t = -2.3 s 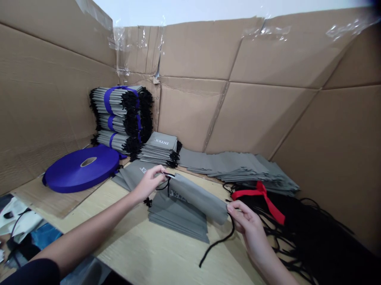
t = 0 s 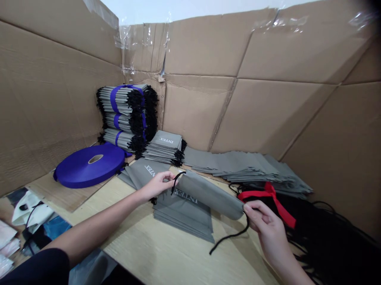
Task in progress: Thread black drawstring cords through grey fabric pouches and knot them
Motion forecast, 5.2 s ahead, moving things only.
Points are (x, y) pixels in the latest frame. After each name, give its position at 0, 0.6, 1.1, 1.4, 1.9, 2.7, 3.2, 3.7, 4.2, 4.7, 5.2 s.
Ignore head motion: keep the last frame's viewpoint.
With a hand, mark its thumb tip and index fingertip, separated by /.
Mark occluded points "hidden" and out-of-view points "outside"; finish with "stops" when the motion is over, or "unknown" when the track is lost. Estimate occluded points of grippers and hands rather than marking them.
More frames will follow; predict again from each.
grey fabric pouch: (211, 196) (217, 198) (218, 197) (217, 197) (216, 197) (217, 194) (214, 194) (211, 197) (209, 202) stops
black drawstring cord: (177, 177) (182, 179) (182, 175) (182, 177) (182, 181) (186, 177) (187, 170) (183, 171) (177, 183) stops
left hand: (179, 182)/(176, 183) (166, 170)/(165, 171) (159, 160)/(157, 163) (159, 160)/(158, 163) (177, 182)/(179, 181) (175, 178)/(174, 177) (160, 167)/(161, 164) (158, 160)/(158, 161) (175, 176)/(174, 179) (175, 176)/(174, 174) (175, 177)/(176, 177)
right hand: (245, 206)/(245, 210) (248, 204)/(248, 208) (250, 204)/(250, 207) (249, 203)/(248, 207) (250, 203)/(248, 207) (246, 202)/(245, 208) (246, 201)/(246, 208) (245, 202)/(245, 209) (241, 204)/(241, 211) (239, 205)/(240, 212) (236, 206)/(237, 213)

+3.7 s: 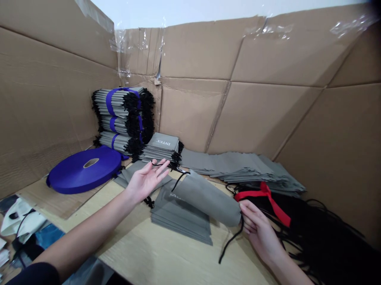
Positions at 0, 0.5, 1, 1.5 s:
black drawstring cord: (180, 173) (174, 185) stops
left hand: (155, 163)/(155, 163) (172, 178)/(172, 182) (172, 179)/(172, 177) (173, 179)/(173, 179)
right hand: (241, 202)/(241, 209) (238, 205)/(238, 211) (236, 205)/(237, 212) (232, 207)/(234, 214)

